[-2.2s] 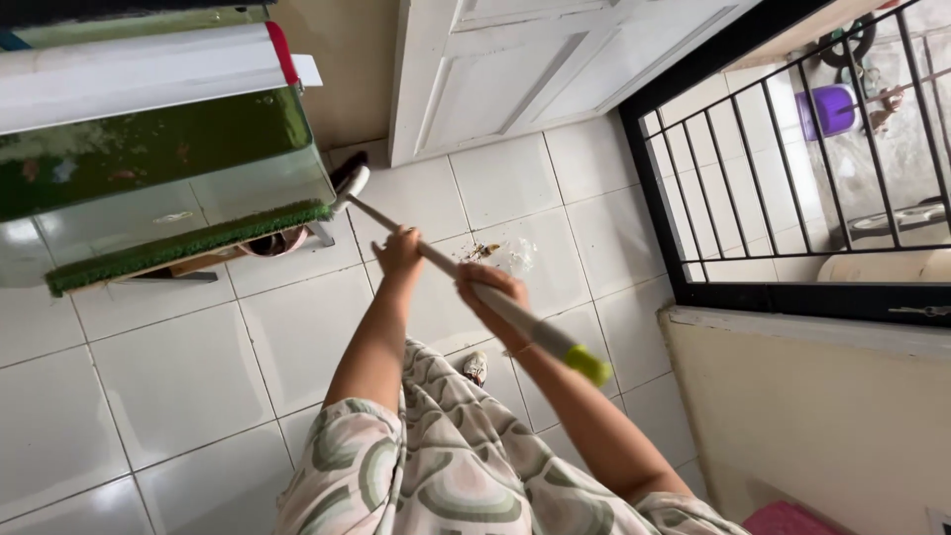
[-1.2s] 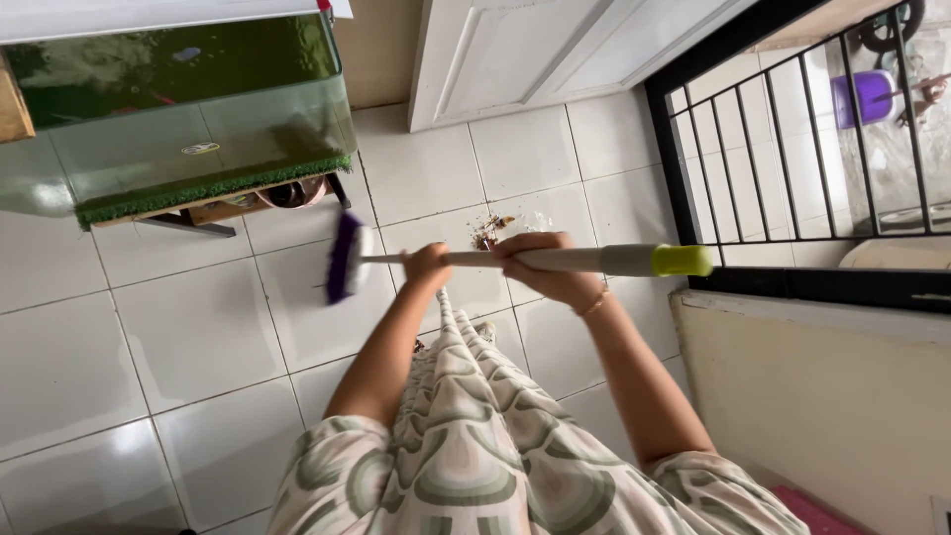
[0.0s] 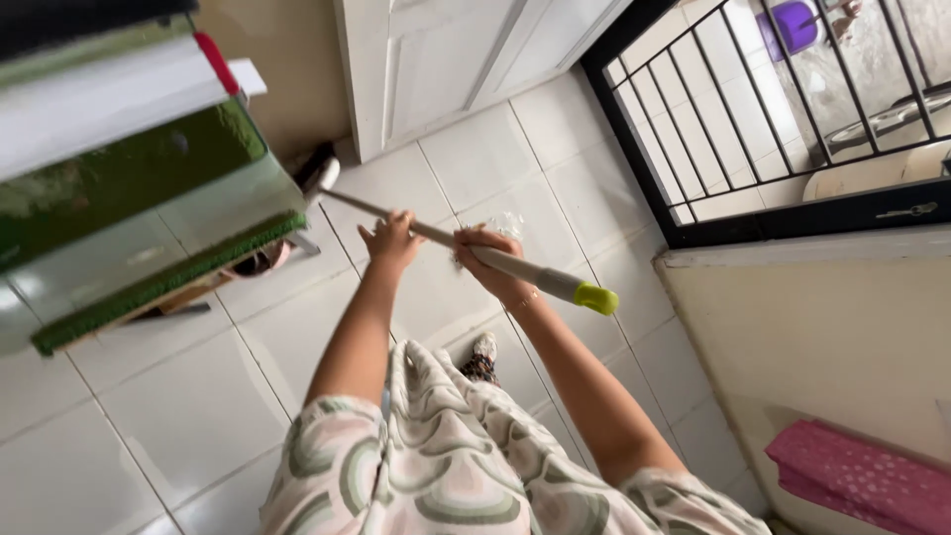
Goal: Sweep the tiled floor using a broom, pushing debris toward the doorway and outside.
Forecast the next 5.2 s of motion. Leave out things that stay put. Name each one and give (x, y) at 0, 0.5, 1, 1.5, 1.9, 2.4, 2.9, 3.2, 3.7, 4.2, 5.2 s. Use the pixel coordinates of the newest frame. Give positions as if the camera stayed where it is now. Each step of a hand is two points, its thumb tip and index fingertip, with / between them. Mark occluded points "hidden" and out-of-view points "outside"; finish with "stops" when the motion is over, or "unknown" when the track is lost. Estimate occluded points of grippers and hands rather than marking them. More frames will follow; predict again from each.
broom with purple bristles and lime tip: (435, 235) (514, 220) (546, 203) (504, 177) (544, 120) (515, 122) (558, 123) (534, 144) (601, 276) (586, 280) (676, 405)
pile of brown debris: (473, 228) (481, 215) (488, 204) (486, 225) (486, 225) (486, 225) (486, 225) (486, 225) (486, 225) (508, 214) (509, 207)
left hand: (424, 239)/(414, 219) (498, 219)/(493, 216) (542, 208)/(534, 219) (479, 198)/(472, 199) (541, 143)/(528, 147) (503, 156)/(500, 159) (552, 150)/(534, 157) (542, 163)/(523, 169) (571, 302)/(563, 296) (565, 288)/(554, 282) (626, 392)/(630, 386)
right hand: (455, 249)/(458, 236) (561, 233)/(557, 216) (585, 210)/(576, 201) (550, 166)/(543, 151) (584, 114)/(576, 100) (549, 93)/(540, 82) (610, 91)/(608, 74) (552, 146)/(546, 126) (686, 243)/(691, 263) (638, 275)/(637, 287) (770, 449)/(764, 445)

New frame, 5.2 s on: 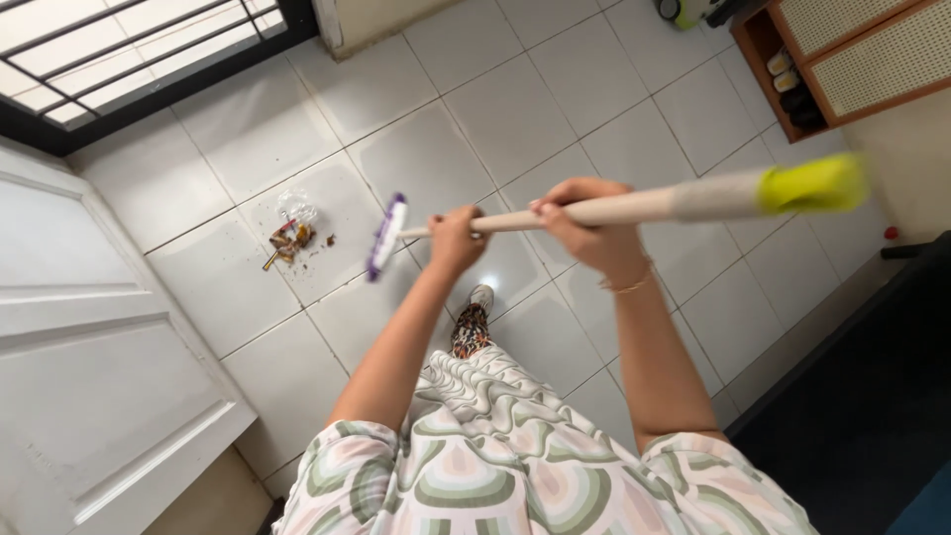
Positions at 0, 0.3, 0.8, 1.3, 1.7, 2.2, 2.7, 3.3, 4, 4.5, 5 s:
broom with purple bristles and lime tip: (499, 223) (544, 194) (542, 142) (567, 110) (547, 53) outside outside outside outside outside outside
left hand: (488, 228)/(481, 222) (542, 207)/(542, 203) (511, 153)/(507, 157) (541, 136)/(541, 133) (521, 79)/(512, 83) (502, 27)/(496, 26) outside outside outside outside outside
right hand: (544, 203)/(540, 207) (558, 171)/(567, 165) (611, 120)/(605, 115) (615, 66)/(613, 68) (617, 1)/(614, 2) outside outside outside outside outside outside

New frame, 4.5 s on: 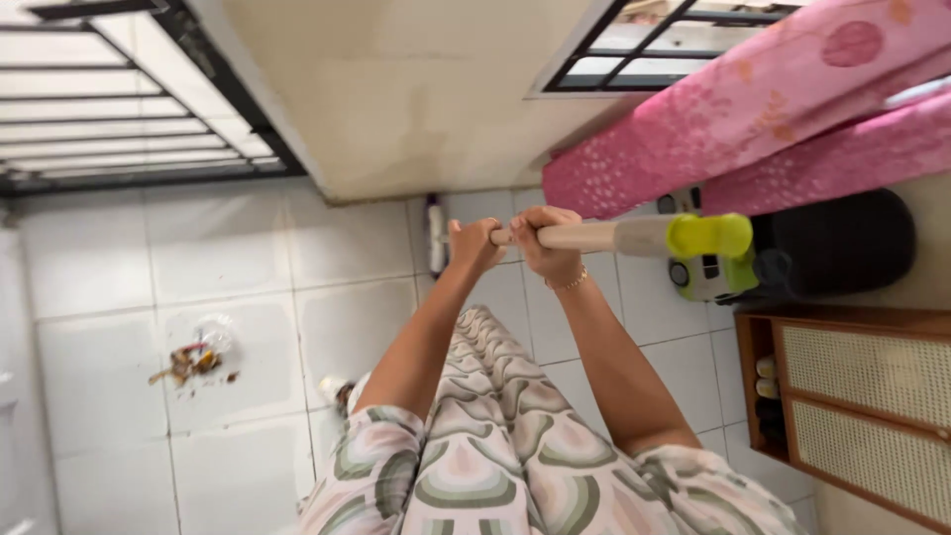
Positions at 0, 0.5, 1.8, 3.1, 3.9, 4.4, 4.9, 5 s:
broom with purple bristles and lime tip: (502, 236) (408, 219) (113, 348) outside outside outside outside outside
pile of brown debris: (190, 363) (190, 363) (190, 363) (190, 363) (190, 363) outside outside outside
left hand: (499, 242)/(499, 236) (404, 227)/(403, 226) (154, 313)/(172, 324) (32, 448)/(48, 450) outside outside outside outside
right hand: (511, 221)/(520, 232) (426, 187)/(429, 200) (37, 382)/(41, 376) outside outside outside outside outside

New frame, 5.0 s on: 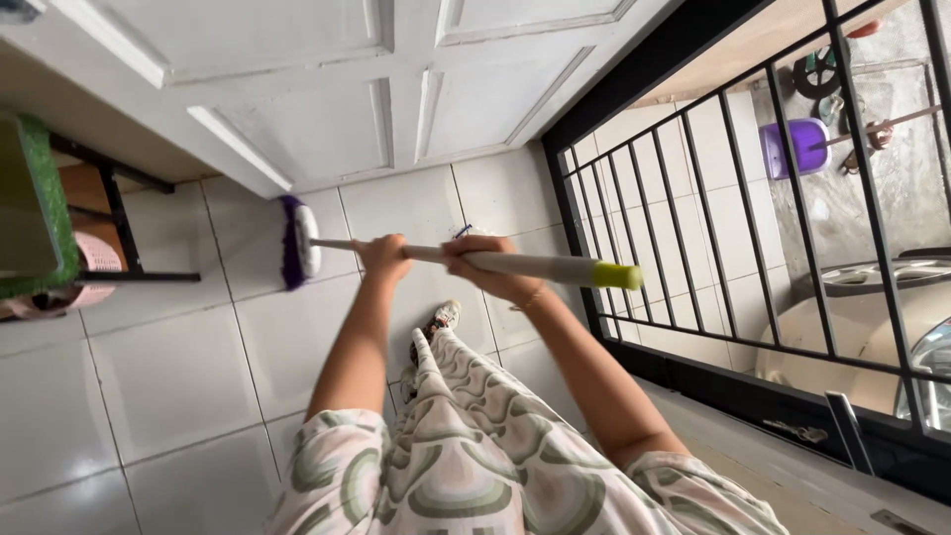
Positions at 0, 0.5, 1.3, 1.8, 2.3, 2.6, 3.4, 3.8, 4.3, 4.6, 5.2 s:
broom with purple bristles and lime tip: (423, 254) (548, 177) (543, 179) (529, 204) (544, 315) (530, 307) (557, 383) (628, 506) (624, 482) outside outside
left hand: (404, 257)/(404, 255) (529, 190)/(528, 193) (517, 200)/(513, 202) (532, 224)/(520, 220) (515, 331)/(517, 321) (512, 320)/(519, 317) (532, 377)/(532, 375) (588, 486)/(594, 476) (589, 444)/(588, 445) outside (612, 507)/(610, 505)
right hand: (444, 270)/(439, 253) (583, 157)/(580, 152) (584, 149)/(585, 150) (539, 195)/(544, 195) (618, 277)/(607, 308) (585, 292)/(577, 312) (608, 408)/(602, 414) outside outside outside outside

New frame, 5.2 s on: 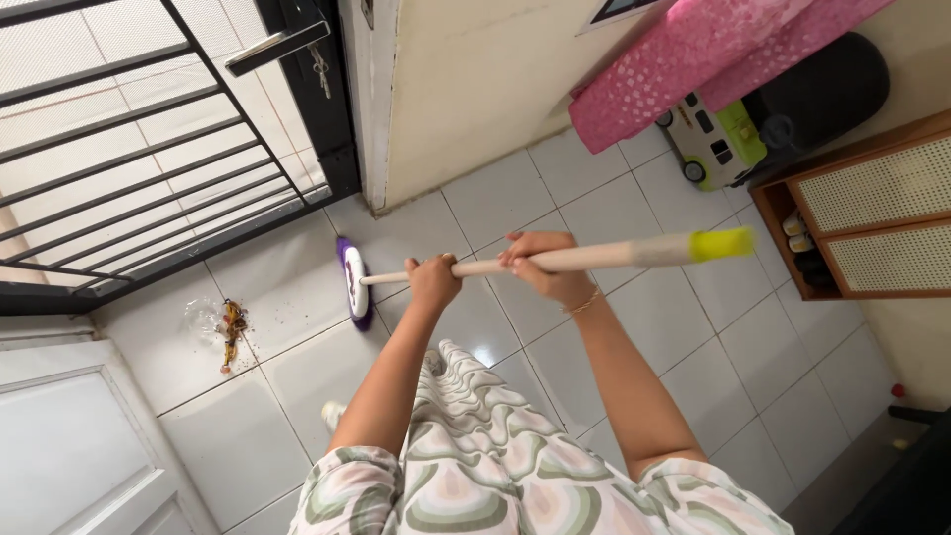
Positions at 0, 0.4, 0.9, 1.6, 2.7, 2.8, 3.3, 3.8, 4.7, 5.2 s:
broom with purple bristles and lime tip: (475, 267) (478, 239) (384, 232) (254, 145) (230, 66) (220, 53) (201, 32) (233, 62) (282, 139) (224, 188)
black barred metal screen door: (111, 149) (111, 149) (111, 149) (111, 149) outside outside outside (49, 107) stops
left hand: (456, 268)/(456, 269) (481, 235)/(482, 230) (386, 238)/(385, 237) (289, 176)/(279, 191) (254, 81)/(254, 103) (245, 68)/(245, 90) (216, 45)/(221, 61) (280, 88)/(269, 118) (307, 155)/(310, 160) (245, 186)/(251, 190)
right hand: (519, 259)/(515, 263) (477, 238)/(479, 236) (395, 210)/(398, 217) (298, 126)/(300, 117) (242, 21)/(274, 18) (230, 1)/(256, 3) outside outside (200, 64)/(242, 72) (173, 180)/(179, 171)

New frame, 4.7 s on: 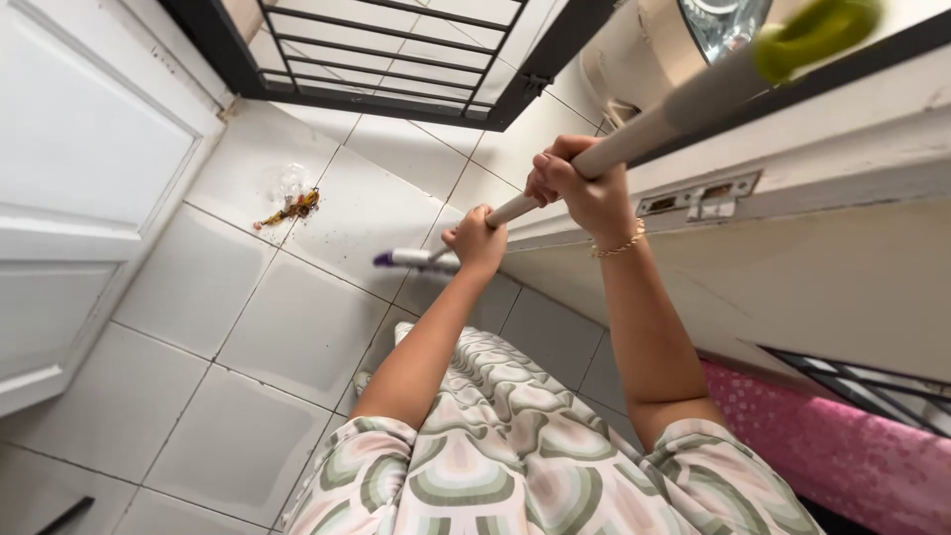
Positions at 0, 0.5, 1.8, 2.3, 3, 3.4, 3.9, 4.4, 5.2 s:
broom with purple bristles and lime tip: (508, 211) (440, 200) (290, 232) (130, 242) (120, 222) (73, 253) (184, 160) (234, 126) (238, 54)
pile of brown debris: (293, 210) (293, 210) (293, 210) (293, 210) (12, 199) outside (51, 149) (78, 79) (78, 79)
clear plastic scrap: (290, 184) (290, 184) (290, 184) (290, 184) (2, 173) outside (25, 122) (66, 57) (66, 57)
left hand: (499, 217)/(496, 220) (445, 196)/(444, 200) (324, 229)/(327, 228) (199, 244)/(203, 249) (205, 221)/(201, 221) (140, 269)/(138, 268) (242, 171)/(243, 175) (273, 156)/(274, 150) (269, 98)/(274, 92)
right hand: (540, 158)/(554, 186) (436, 192)/(445, 189) (232, 247)/(247, 245) outside/(6, 244) (9, 240)/(7, 238) outside (86, 143)/(93, 141) (170, 87)/(173, 88) outside

